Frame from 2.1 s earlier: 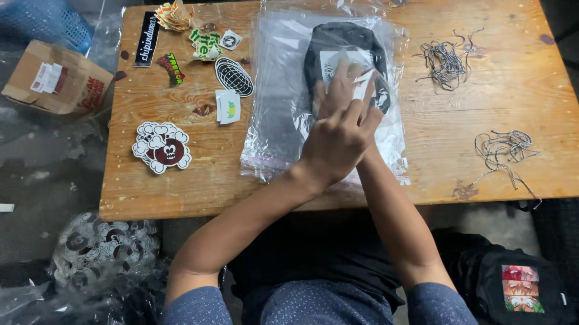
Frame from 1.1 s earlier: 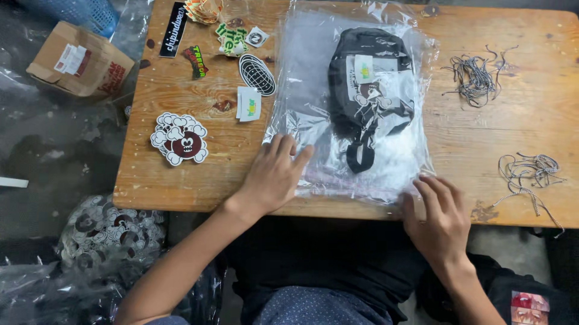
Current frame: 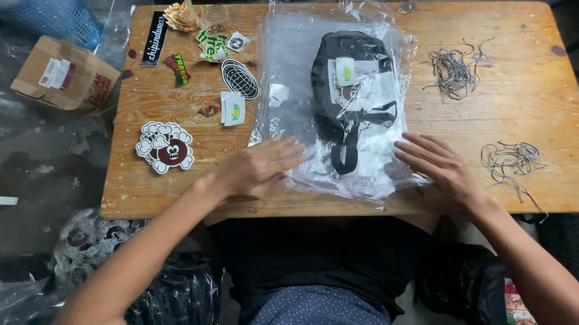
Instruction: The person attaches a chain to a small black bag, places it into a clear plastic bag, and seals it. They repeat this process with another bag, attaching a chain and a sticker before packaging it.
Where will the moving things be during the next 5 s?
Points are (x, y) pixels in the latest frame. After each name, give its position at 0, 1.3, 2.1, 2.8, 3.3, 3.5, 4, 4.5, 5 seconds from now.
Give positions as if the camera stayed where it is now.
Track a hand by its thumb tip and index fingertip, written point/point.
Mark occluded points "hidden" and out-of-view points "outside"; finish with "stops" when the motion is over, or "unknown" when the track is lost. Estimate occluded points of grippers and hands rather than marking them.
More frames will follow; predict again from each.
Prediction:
black pouch with white print: (353, 84) (353, 84) (353, 84) (353, 84) (353, 84) (353, 84) (410, 65) (302, 156) outside
clear plastic bag: (333, 104) (336, 78) (336, 77) (340, 74) (337, 75) (336, 76) (412, 62) (307, 146) outside
left hand: (290, 173)/(307, 158) (283, 102)/(279, 108) (291, 104)/(269, 87) (326, 136)/(341, 100) (325, 134)/(338, 102) (327, 128)/(338, 99) (321, 64)/(301, 10) (256, 159)/(237, 143) outside
right hand: (410, 180)/(396, 155) (397, 104)/(400, 113) (394, 105)/(398, 104) (403, 99)/(428, 87) (363, 134)/(372, 98) (359, 128)/(381, 89) (439, 87)/(460, 67) (374, 144)/(356, 142) (59, 259)/(75, 264)

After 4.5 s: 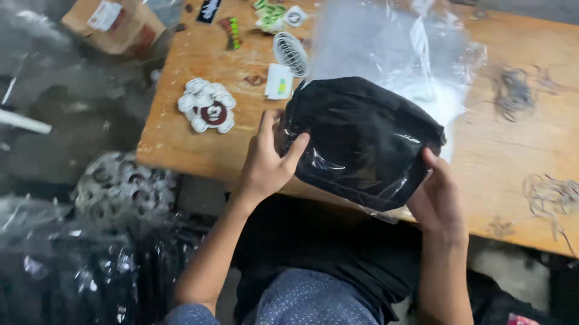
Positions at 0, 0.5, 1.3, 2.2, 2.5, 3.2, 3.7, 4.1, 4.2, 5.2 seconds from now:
black pouch with white print: (362, 140) (54, 277) outside outside hidden hidden hidden hidden hidden hidden
clear plastic bag: (366, 131) outside outside outside hidden hidden hidden hidden hidden hidden
black pouch with anime eyes print: (525, 318) (525, 318) (525, 318) (525, 318) (525, 318) outside outside outside outside (373, 48)
left hand: (308, 134)/(290, 114) outside outside outside (287, 160)/(292, 142) outside/(533, 322) outside/(534, 313) outside/(578, 260) (542, 173)/(518, 160) (309, 33)/(345, 26)
right hand: (428, 145)/(407, 140) (105, 188)/(115, 197) outside (47, 227)/(31, 204) (317, 156)/(315, 136) outside outside outside outside (471, 51)/(471, 41)

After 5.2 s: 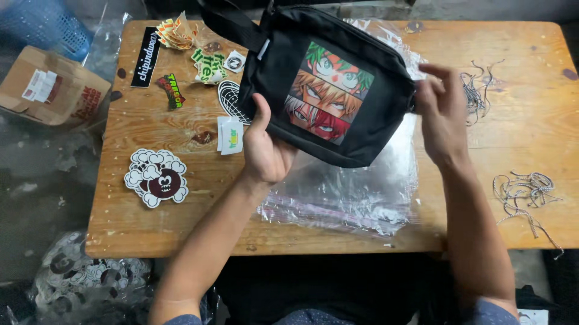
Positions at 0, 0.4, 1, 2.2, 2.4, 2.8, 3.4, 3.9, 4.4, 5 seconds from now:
black pouch with anime eyes print: (327, 90) (367, 121) (349, 95) (343, 103) (339, 120) stops
black and white string: (525, 190) (525, 190) (525, 190) (525, 190) (525, 190) (525, 190) (502, 179) (578, 180) (409, 130) (168, 159)
left hand: (258, 93)/(293, 78) (296, 156)/(316, 134) (289, 111)/(313, 97) (316, 117)/(314, 105) (316, 138)/(295, 122) (370, 127)/(358, 105) (509, 184)/(514, 173) (561, 184)/(558, 195) (374, 170)/(374, 174) (144, 200)/(124, 198)
right hand: (422, 81)/(420, 70) (417, 90)/(438, 57) (432, 90)/(455, 59) (377, 121)/(391, 95) (368, 130)/(382, 111) (424, 132)/(431, 127) (520, 176)/(521, 179) outside (457, 110)/(452, 111) (160, 171)/(172, 155)

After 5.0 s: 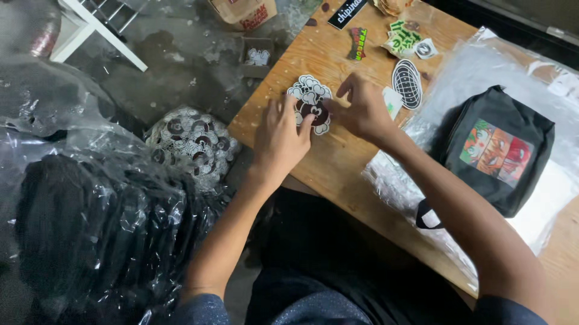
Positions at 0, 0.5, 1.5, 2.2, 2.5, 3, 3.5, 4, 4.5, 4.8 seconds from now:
black and white string: (333, 96) (373, 87) (533, 147) (549, 163) (531, 169) (524, 169) (523, 168) (522, 169) (524, 167) (525, 165)
skull and crossbones tag: (314, 112) (351, 103) (396, 129) (533, 155) (523, 156) (530, 160) (533, 159) (539, 161) stops
left hand: (311, 116)/(296, 105) (335, 110)/(315, 114) (400, 141)/(391, 106) (555, 155)/(553, 151) (539, 160)/(544, 154) (541, 164)/(546, 160) (540, 164)/(546, 161) (543, 165)/(553, 161) (538, 167)/(552, 163) (537, 167)/(545, 164)
right hand: (328, 101)/(343, 95) (370, 105)/(386, 99) (535, 147)/(530, 151) (555, 163)/(555, 161) (537, 168)/(533, 173) (533, 169)/(529, 175) (530, 171)/(527, 174) (525, 171)/(524, 177) (533, 169)/(531, 171) (534, 166)/(542, 162)

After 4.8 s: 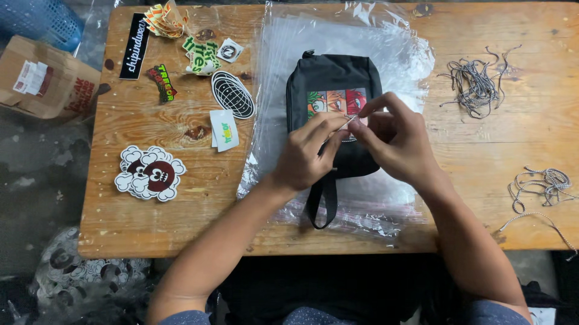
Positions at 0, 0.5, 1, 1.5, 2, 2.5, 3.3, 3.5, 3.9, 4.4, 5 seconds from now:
black and white string: (350, 125) (365, 130) (393, 115) (360, 163) (337, 156) (373, 161) (373, 152) (355, 143) (327, 150) (316, 182) (319, 188)
skull and crossbones tag: (338, 127) (353, 133) (359, 130) (350, 145) (350, 145) (350, 142) (344, 155) (339, 161) (327, 212) (327, 212) (313, 228)
left hand: (349, 130)/(352, 124) (346, 135)/(350, 137) (352, 138)/(355, 130) (311, 178)/(331, 150) (317, 161)/(327, 170) (331, 135)/(319, 147) (336, 125)/(330, 137) (336, 130)/(341, 128) (338, 121)/(340, 108) (335, 131)/(334, 130) (336, 135)/(335, 134)
right hand: (354, 123)/(360, 115) (370, 115)/(361, 114) (425, 83)/(430, 89) (359, 172)/(359, 170) (343, 170)/(346, 167) (374, 151)/(365, 155) (392, 131)/(389, 136) (383, 119)/(378, 105) (376, 108)/(364, 102) (346, 230)/(344, 219) (322, 245)/(322, 245)

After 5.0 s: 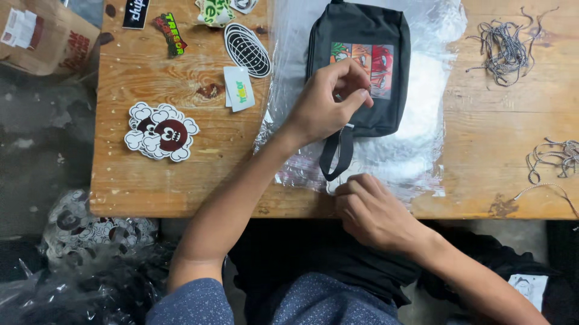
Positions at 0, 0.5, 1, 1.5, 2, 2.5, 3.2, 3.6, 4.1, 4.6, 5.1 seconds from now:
black and white string: (342, 149) (369, 93) (370, 87) (377, 93) (371, 97) (368, 102) (370, 101) (373, 97) stops
skull and crossbones tag: (339, 187) (364, 154) (370, 149) (370, 149) (367, 150) (366, 152) (366, 150) stops
left hand: (365, 92)/(364, 91) (367, 75)/(371, 73) (370, 84)/(372, 81) (377, 87)/(378, 84) (361, 85)/(370, 81) (367, 94)/(373, 93) (365, 87)/(367, 97) (373, 91)/(376, 92) (367, 89)/(373, 94) (366, 95)/(364, 96) (368, 90)/(370, 97)
right hand: (341, 207)/(341, 207) (372, 72)/(372, 64) (376, 84)/(372, 75) (386, 80)/(379, 80) (375, 94)/(374, 91) (378, 93)/(371, 92) (372, 98)/(371, 98) (380, 88)/(376, 93) (372, 93)/(374, 81) (377, 94)/(372, 94) (377, 91)/(373, 89)

